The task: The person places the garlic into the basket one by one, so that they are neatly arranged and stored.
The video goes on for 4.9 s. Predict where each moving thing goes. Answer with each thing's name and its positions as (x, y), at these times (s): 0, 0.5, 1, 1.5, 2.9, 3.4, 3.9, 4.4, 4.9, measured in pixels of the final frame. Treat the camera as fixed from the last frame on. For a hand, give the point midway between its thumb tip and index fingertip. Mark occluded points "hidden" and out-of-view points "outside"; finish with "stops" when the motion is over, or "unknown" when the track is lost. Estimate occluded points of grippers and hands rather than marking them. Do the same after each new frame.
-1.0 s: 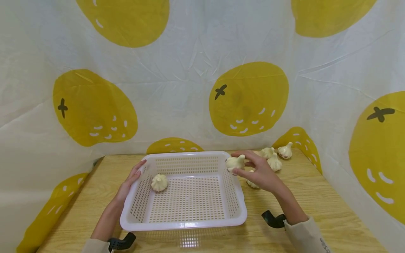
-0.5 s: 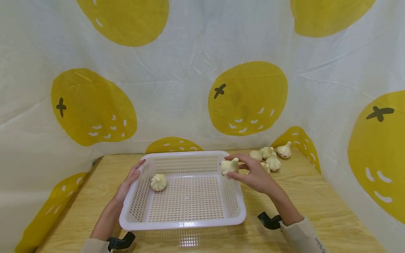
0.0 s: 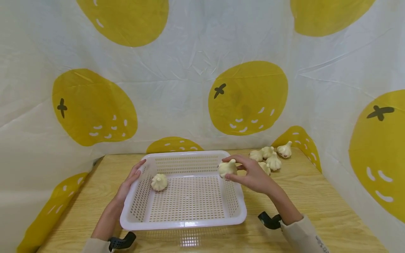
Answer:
white garlic bulb: (227, 169) (224, 168) (216, 164) (207, 161) (192, 162) (188, 164) (185, 166) (182, 168) (180, 169)
right hand: (228, 170) (224, 169) (216, 165) (206, 163) (191, 165) (187, 166) (184, 169) (182, 170) (179, 172)

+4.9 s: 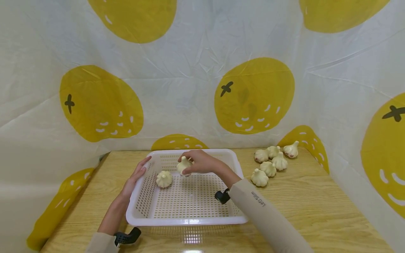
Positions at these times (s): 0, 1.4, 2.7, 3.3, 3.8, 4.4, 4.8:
white garlic bulb: (184, 167) (183, 172) (181, 176) stops

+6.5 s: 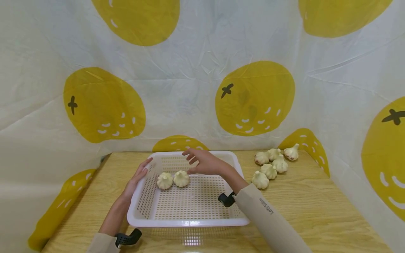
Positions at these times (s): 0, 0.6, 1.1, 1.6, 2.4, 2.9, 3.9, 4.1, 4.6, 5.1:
right hand: (188, 164) (192, 163) (201, 162) (214, 158) (242, 152) (264, 147) (297, 150) (297, 151) (303, 154) (303, 151)

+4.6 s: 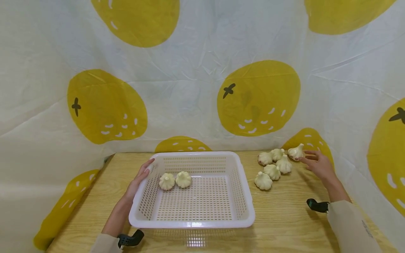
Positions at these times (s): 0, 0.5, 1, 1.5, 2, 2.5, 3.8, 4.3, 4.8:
white garlic bulb: (296, 153) (296, 153) (295, 153) (295, 154) (296, 155) (296, 157) (300, 161) (303, 160) (300, 155)

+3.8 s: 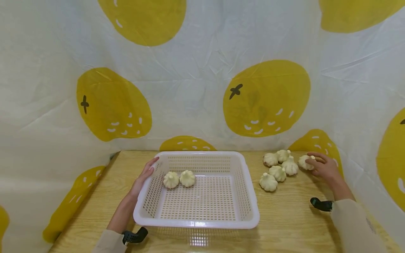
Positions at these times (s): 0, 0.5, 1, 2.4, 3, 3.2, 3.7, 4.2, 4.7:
white garlic bulb: (306, 162) (309, 162) (306, 156) (283, 152) (277, 153) (275, 153) (273, 154) stops
right hand: (311, 157) (313, 157) (310, 154) (287, 150) (281, 151) (280, 152) (278, 153) stops

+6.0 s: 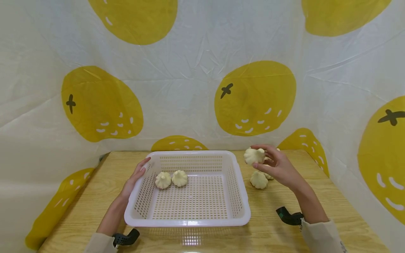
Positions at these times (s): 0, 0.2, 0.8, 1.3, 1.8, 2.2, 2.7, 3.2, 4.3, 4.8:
white garlic bulb: (254, 156) (253, 156) (247, 159) (237, 164) (229, 165) (224, 163) (217, 158) (210, 154) (199, 159) (196, 162)
right hand: (257, 157) (257, 157) (250, 160) (240, 165) (231, 167) (225, 165) (218, 160) (211, 156) (200, 159) (198, 163)

